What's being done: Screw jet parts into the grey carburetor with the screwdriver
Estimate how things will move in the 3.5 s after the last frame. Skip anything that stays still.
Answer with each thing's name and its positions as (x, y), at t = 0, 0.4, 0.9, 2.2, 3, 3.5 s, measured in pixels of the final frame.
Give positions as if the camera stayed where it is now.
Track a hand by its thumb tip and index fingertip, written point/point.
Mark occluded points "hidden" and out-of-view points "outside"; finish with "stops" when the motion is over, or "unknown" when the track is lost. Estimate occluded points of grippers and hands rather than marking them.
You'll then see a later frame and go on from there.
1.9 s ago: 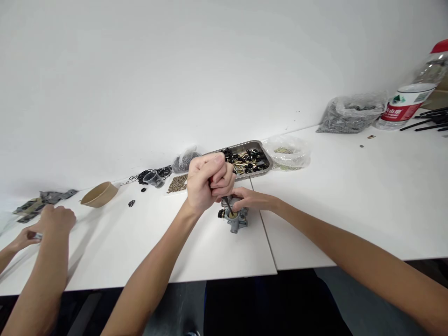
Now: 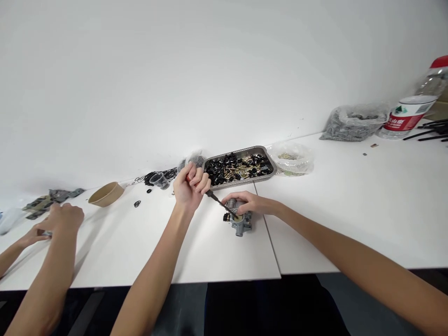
red-handled screwdriver: (211, 195) (199, 192) (210, 194) (214, 193) (215, 193) (221, 193)
grey carburetor: (239, 219) (238, 218) (236, 219) (294, 194) (390, 172) (374, 178)
left hand: (193, 162)/(188, 178) (182, 174)/(178, 184) (184, 182)/(181, 190) (185, 183)/(182, 190) (184, 181)/(182, 190) (191, 181)/(187, 187)
right hand: (237, 213)/(222, 205) (236, 213)/(220, 201) (232, 213)/(221, 202) (299, 197)/(295, 189) (398, 172)/(392, 165) (364, 152)/(340, 152)

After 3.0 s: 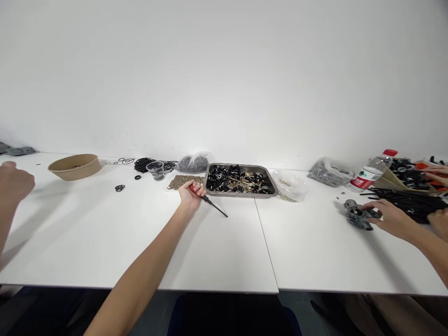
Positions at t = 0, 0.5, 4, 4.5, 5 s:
red-handled screwdriver: (206, 199) (215, 200) (244, 209) stops
left hand: (195, 178)/(192, 185) (205, 180)/(201, 185) unknown
right hand: (366, 216)/(363, 210) (356, 195)/(338, 191) unknown

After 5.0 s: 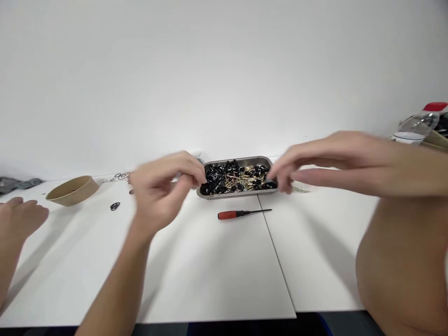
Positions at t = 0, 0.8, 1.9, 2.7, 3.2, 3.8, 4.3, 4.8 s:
left hand: (187, 187)/(198, 199) (207, 203)/(212, 211) (208, 203)/(214, 209) (208, 200)/(216, 203) (215, 196)/(215, 190) stops

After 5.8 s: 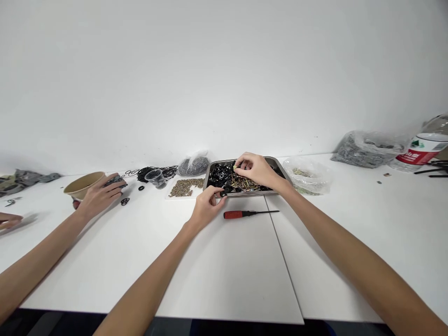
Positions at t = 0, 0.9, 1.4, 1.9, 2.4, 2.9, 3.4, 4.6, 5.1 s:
brass shaft with black lever: (236, 171) (222, 188) (223, 190) (224, 191) (223, 191) (224, 193) (226, 192) (234, 186) (234, 186)
left hand: (224, 197)/(224, 192) (224, 197)/(224, 193) (224, 196)/(222, 192) (223, 195)/(222, 190) (224, 195)/(222, 187) (222, 191)/(219, 188) (220, 190)/(218, 191) (120, 181)/(112, 176) (126, 184)/(116, 179)
right hand: (236, 171)/(236, 170) (223, 187)/(223, 186) (226, 191)/(222, 189) (229, 191)/(223, 188) (226, 188)/(224, 188) (226, 191)/(221, 186) (226, 185)/(227, 188) (232, 182)/(233, 185) (232, 182)/(234, 185)

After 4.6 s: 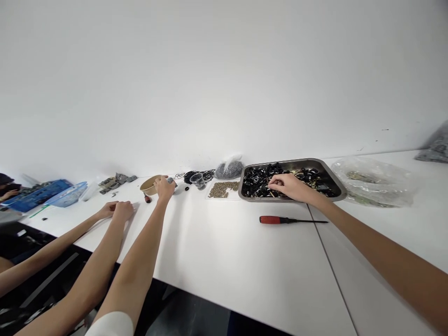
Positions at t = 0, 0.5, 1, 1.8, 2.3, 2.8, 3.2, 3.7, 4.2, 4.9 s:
grey carburetor: (168, 184) (171, 184) (169, 189) (279, 241) (299, 243) (291, 249) stops
brass shaft with black lever: (270, 189) (270, 189) (271, 188) (271, 187) (271, 187) (271, 187) (271, 189) (270, 189) (270, 187) (258, 197)
left hand: (173, 181)/(169, 177) (177, 183)/(171, 179) (172, 185)/(163, 184) (269, 233)/(269, 221) (291, 232)/(294, 222) (276, 240)/(285, 227) (253, 185)/(254, 186) (243, 192)/(249, 194) (245, 194)/(252, 195) (257, 194)/(255, 185)
right hand: (267, 185)/(269, 188) (268, 185)/(270, 188) (268, 185)/(270, 189) (269, 185)/(270, 187) (269, 184)/(272, 187) (270, 185)/(272, 187) (269, 186)/(274, 189) (268, 187)/(273, 188) (269, 184)/(270, 185) (255, 186)/(256, 189)

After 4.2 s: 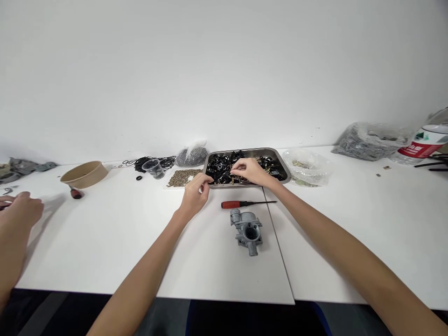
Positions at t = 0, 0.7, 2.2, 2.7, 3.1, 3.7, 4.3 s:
grey carburetor: (247, 231) (247, 231) (252, 214) stops
brass shaft with black lever: (232, 175) (220, 185) (229, 194) (233, 197) (235, 198) (236, 198) (239, 201)
left hand: (207, 182)/(214, 183) (219, 182)/(218, 173) (228, 189)/(220, 188) (232, 191)/(224, 190) (234, 192)/(225, 192) (235, 193)/(224, 192) (240, 198)/(229, 199)
right hand: (231, 171)/(232, 173) (217, 174)/(219, 177) (252, 191)/(251, 193) (253, 191)/(252, 193) stops

